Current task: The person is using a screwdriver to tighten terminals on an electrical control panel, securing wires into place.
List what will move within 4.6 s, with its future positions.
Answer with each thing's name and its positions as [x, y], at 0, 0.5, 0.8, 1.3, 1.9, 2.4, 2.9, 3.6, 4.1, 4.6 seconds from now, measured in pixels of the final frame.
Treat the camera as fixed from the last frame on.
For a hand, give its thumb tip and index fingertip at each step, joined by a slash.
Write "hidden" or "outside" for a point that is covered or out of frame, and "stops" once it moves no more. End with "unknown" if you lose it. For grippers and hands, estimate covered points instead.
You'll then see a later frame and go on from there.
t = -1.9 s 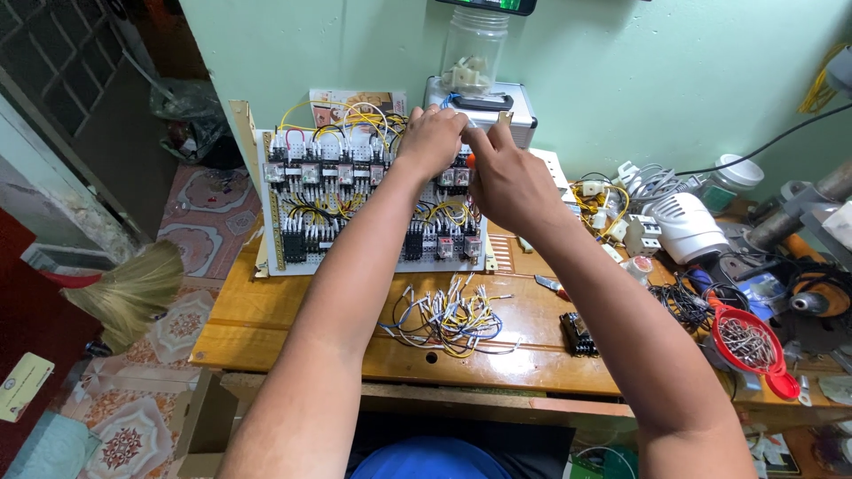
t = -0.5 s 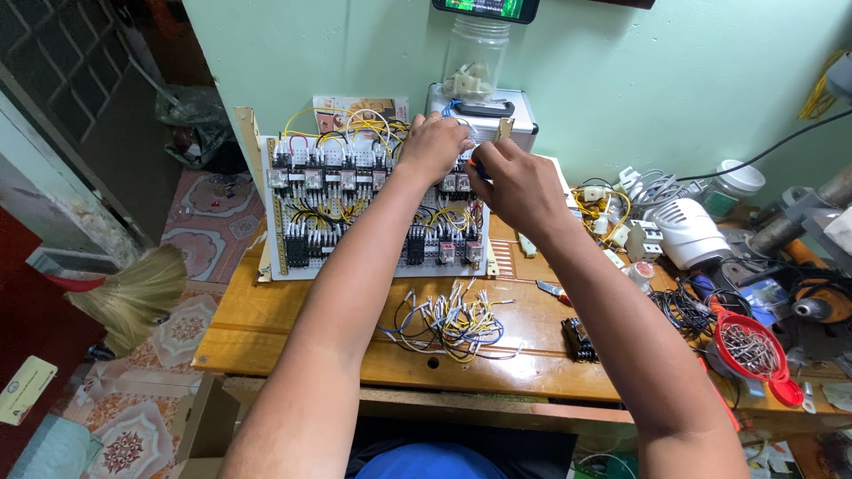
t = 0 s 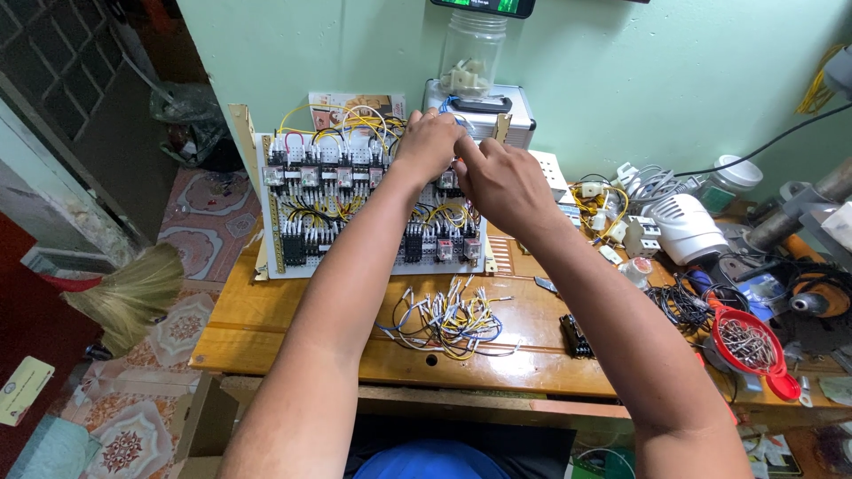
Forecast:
orange and blue screwdriver: [459, 160] [465, 158] [462, 158] hidden hidden hidden hidden hidden hidden [478, 177]
right hand: [460, 161]/[466, 152] [460, 161]/[475, 159] [466, 159]/[474, 157] [462, 160]/[459, 143] [477, 158]/[485, 156] [478, 157]/[472, 149] [468, 160]/[459, 145] [469, 161]/[463, 152] [475, 160]/[473, 158] [490, 177]/[479, 153]

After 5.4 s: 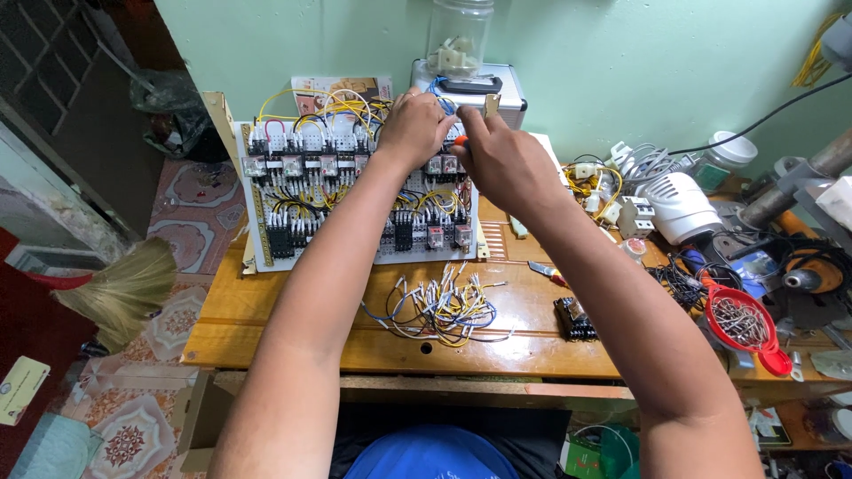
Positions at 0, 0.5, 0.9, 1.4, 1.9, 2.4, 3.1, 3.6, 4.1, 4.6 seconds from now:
yellow and black panel wires: hidden hidden hidden [394, 121] [414, 110] [404, 101] [399, 78] [369, 105] [359, 101] [361, 101]
left hand: [456, 118]/[439, 130] [450, 120]/[441, 121] [455, 125]/[448, 114] [421, 92]/[426, 79] [418, 105]/[399, 108] [414, 120]/[412, 106] [414, 80]/[413, 76] [434, 145]/[458, 133] [427, 128]/[429, 136] [431, 132]/[438, 126]
right hand: [460, 148]/[466, 123] [471, 161]/[456, 127] [461, 145]/[457, 120] [466, 154]/[463, 130] [470, 164]/[462, 138] [473, 173]/[461, 152] [471, 159]/[471, 132] [466, 151]/[468, 138] [471, 155]/[467, 144] [464, 152]/[464, 142]

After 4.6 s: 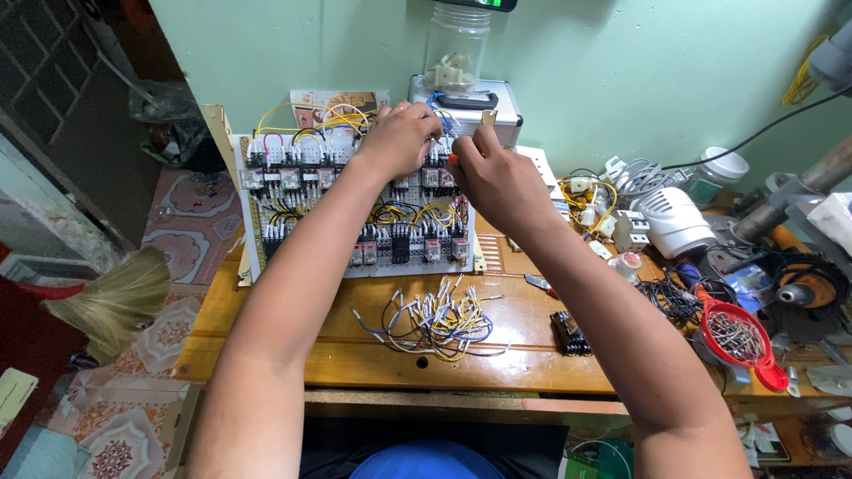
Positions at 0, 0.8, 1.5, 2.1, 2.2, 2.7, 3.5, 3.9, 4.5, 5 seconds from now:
yellow and black panel wires: [359, 114] [356, 110] [373, 106] [377, 105] [377, 105] [376, 104] [378, 102] [380, 88] [377, 110] [379, 111]
left hand: [429, 144]/[435, 139] [408, 128]/[427, 136] [433, 131]/[434, 134] [437, 141]/[434, 145] [437, 143]/[433, 148] [436, 138]/[431, 146] [436, 135]/[428, 144] [431, 122]/[425, 129] [426, 128]/[429, 131] [424, 131]/[431, 132]
right hand: [460, 165]/[461, 155] [461, 173]/[459, 157] [459, 173]/[459, 157] [457, 181]/[453, 167] [458, 176]/[455, 161] [442, 162]/[453, 156] [458, 162]/[453, 154] [456, 160]/[466, 152] [456, 165]/[460, 150] [465, 175]/[459, 160]

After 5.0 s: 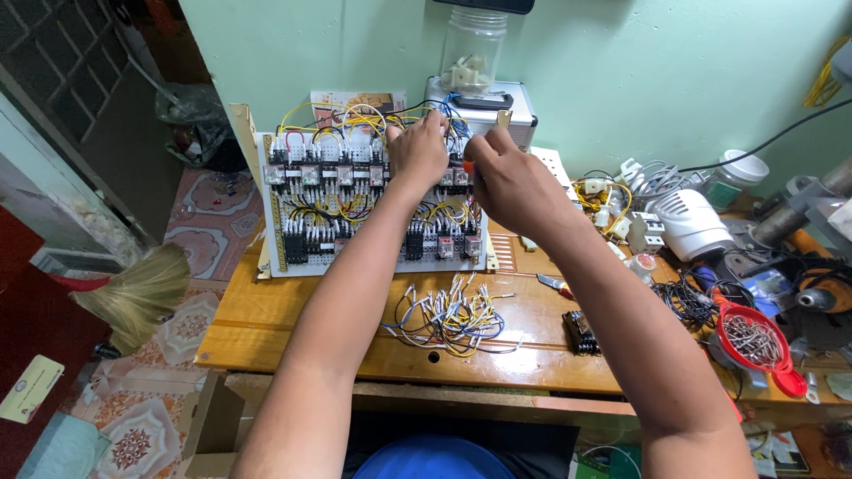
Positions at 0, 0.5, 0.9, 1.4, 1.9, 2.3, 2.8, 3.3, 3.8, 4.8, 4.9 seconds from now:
orange and blue screwdriver: [469, 166] [470, 164] [467, 160] [463, 159] [462, 159] [459, 164] [450, 162] [458, 162] [461, 158] [464, 166] [460, 167]
yellow and black panel wires: [395, 110] [394, 111] [393, 111] [395, 111] [395, 111] [395, 110] [394, 103] [393, 86] [386, 116] hidden hidden
left hand: [438, 130]/[445, 132] [439, 130]/[444, 134] [438, 130]/[445, 134] [449, 128]/[446, 133] [448, 129]/[445, 135] [450, 131]/[447, 135] [449, 135]/[446, 134] [443, 114]/[443, 119] [430, 120]/[442, 114] [439, 141]/[444, 114] [437, 140]/[442, 116]
right hand: [479, 173]/[473, 158] [468, 172]/[476, 155] [468, 168]/[471, 147] [466, 166]/[469, 151] [464, 165]/[467, 150] [463, 173]/[463, 157] [452, 163]/[459, 155] [470, 175]/[465, 159] [465, 159]/[470, 151] [469, 178]/[472, 159] [470, 176]/[465, 163]

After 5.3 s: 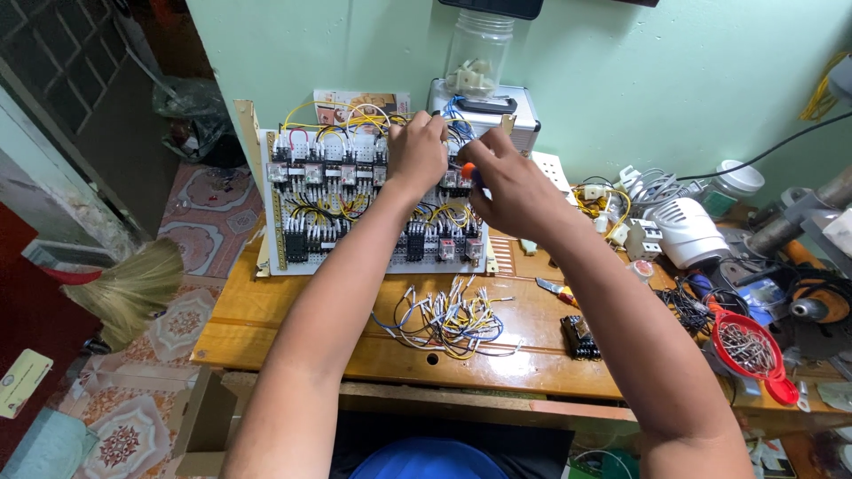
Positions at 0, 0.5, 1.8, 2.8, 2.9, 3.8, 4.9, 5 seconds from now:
orange and blue screwdriver: [467, 169] [462, 169] [449, 165] [451, 164] [456, 163] [460, 161] [456, 164] [453, 163]
right hand: [471, 185]/[467, 163] [470, 176]/[470, 163] [445, 166]/[454, 164] [462, 163]/[459, 157] [459, 166]/[460, 159] stops

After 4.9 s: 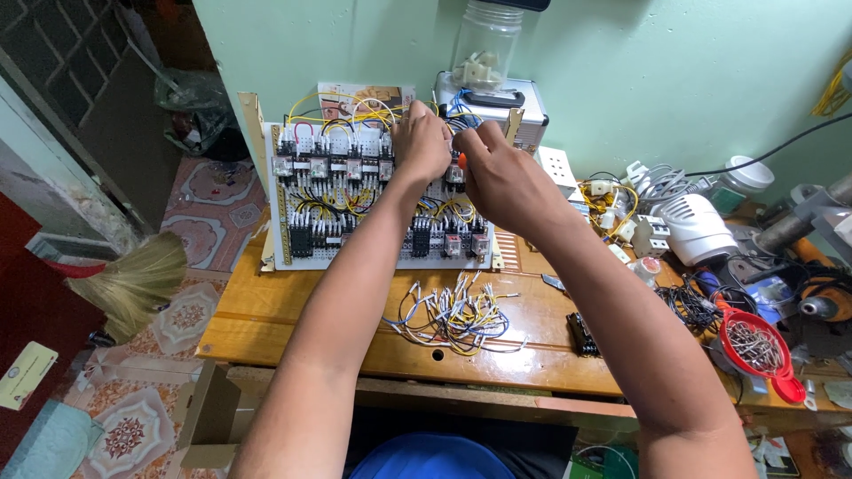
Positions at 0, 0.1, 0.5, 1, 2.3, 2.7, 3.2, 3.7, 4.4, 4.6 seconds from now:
right hand: [469, 163]/[465, 153] [464, 164]/[466, 152] [472, 150]/[473, 144] [469, 153]/[469, 148] [458, 159]/[459, 150] [472, 168]/[464, 153] [465, 160]/[467, 137] [475, 156]/[478, 136] stops

